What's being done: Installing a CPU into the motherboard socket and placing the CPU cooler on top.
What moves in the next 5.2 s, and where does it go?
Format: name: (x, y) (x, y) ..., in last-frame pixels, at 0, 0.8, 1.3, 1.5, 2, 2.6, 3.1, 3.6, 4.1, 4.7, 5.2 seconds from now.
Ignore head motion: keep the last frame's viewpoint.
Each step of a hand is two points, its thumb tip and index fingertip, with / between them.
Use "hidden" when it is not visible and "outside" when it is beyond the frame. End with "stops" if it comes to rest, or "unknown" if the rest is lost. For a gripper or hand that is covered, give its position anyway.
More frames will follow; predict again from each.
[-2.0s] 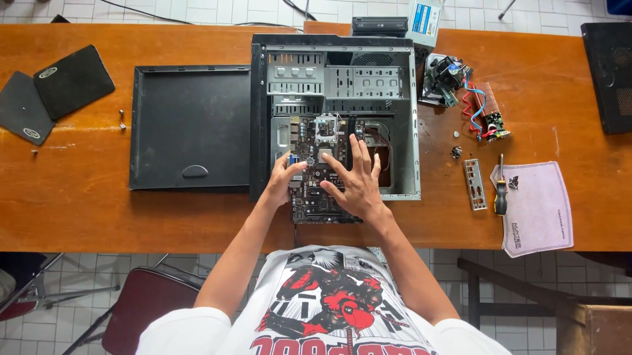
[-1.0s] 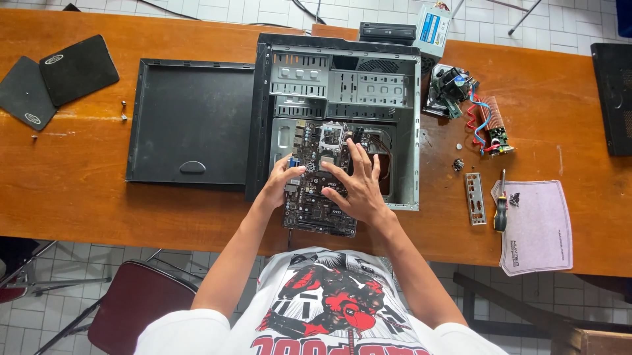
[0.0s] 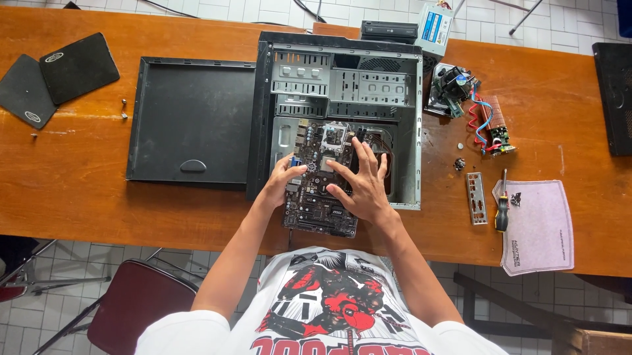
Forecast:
left hand: (312, 169)/(309, 163) (311, 167)/(309, 161) (302, 167)/(301, 162) (304, 168)/(303, 163) (306, 167)/(304, 164) (303, 167)/(302, 163) (302, 164)/(300, 162) (299, 165)/(296, 162) (305, 165)/(301, 161) (305, 166)/(302, 161) (304, 168)/(300, 167)
right hand: (327, 187)/(328, 164) (325, 186)/(323, 164) (353, 143)/(359, 124) (355, 132)/(356, 121) (348, 146)/(349, 142) (349, 149)/(350, 147) (341, 158)/(342, 154) (348, 160)/(370, 136) (362, 156)/(363, 150) (348, 157)/(373, 137) (350, 138)/(355, 129)

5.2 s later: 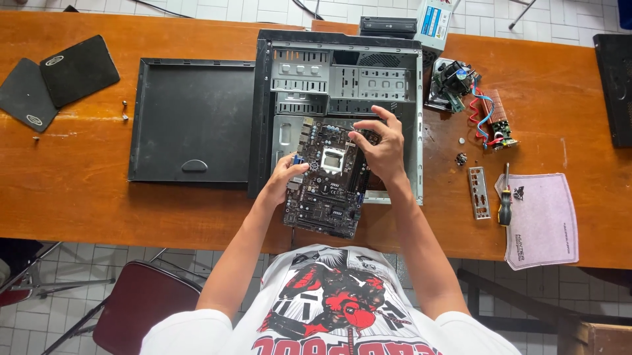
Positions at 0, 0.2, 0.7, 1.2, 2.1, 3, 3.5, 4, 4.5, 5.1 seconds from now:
square CPU chip: (332, 163) (332, 163) (332, 163) (332, 163) (328, 161) (376, 153) (379, 160) (373, 157) stops
right hand: (351, 134)/(356, 125) (349, 131)/(355, 128) (333, 165)/(335, 158) (328, 170)/(333, 155) (328, 170)/(331, 161) (387, 143)/(375, 139) (373, 173)/(372, 148) (389, 153)/(369, 140) (395, 152)/(378, 147) (386, 159)/(373, 143)

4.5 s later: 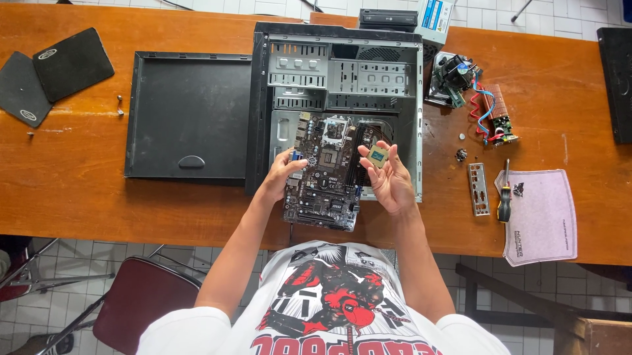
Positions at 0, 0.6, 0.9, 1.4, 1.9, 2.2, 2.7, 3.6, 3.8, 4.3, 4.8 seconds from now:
square CPU chip: (377, 156) (374, 154) (376, 157) (366, 158) (335, 162) (332, 158) (331, 158) stops
right hand: (396, 149)/(379, 143) (388, 156)/(374, 139) (386, 162)/(370, 142) (370, 165)/(362, 151) (334, 172)/(336, 152) (328, 169)/(331, 149) (327, 170)/(330, 150) (329, 165)/(331, 151) (328, 166)/(331, 153) (331, 165)/(334, 153) (352, 139)/(361, 127)

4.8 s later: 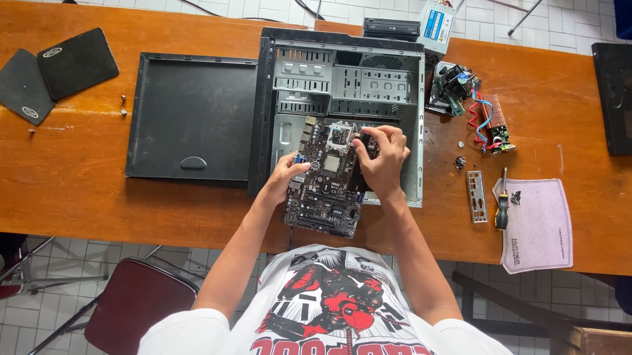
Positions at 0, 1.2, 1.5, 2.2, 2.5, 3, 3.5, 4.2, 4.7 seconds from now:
right hand: (353, 143)/(363, 131) (351, 146)/(354, 144) (340, 159)/(342, 153) (353, 153)/(363, 149) (343, 159)/(353, 149) (354, 165)/(361, 155) (350, 168)/(361, 153) (350, 175)/(364, 154) (352, 165)/(364, 144)

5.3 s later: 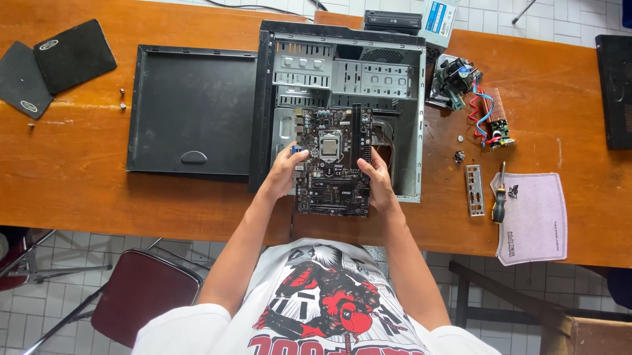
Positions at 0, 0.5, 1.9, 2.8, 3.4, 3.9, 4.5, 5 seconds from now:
metal I/O shield plate: (474, 190) (474, 190) (474, 190) (474, 190) (473, 181) (480, 191) (487, 164) (479, 160)
right hand: (360, 160)/(359, 143) (373, 161)/(368, 146) (365, 156)/(363, 150) (370, 155)/(365, 147) (467, 186)/(480, 176) (475, 189)/(479, 183) (494, 175)/(492, 169) (483, 172)/(481, 163)

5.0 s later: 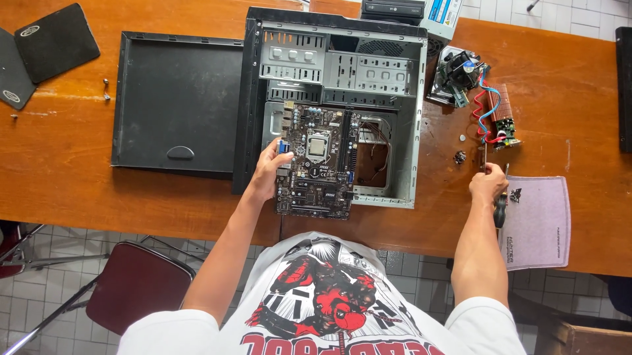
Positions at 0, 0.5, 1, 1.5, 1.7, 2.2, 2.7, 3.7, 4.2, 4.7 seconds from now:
metal I/O shield plate: (483, 161) (467, 158) (447, 172) (453, 152) (437, 152) (440, 180) (482, 183) (480, 191) stops
small pile of dark screws: (459, 158) (460, 158) (441, 171) (438, 178) stops
right hand: (487, 173)/(484, 164) (474, 170)/(470, 162) (459, 182)/(455, 175) (466, 162)/(461, 155) (453, 161)/(446, 154) (456, 184)/(451, 180) (485, 191)/(499, 183) (441, 154)/(444, 149) (446, 128)/(447, 129) (366, 151)/(387, 135)

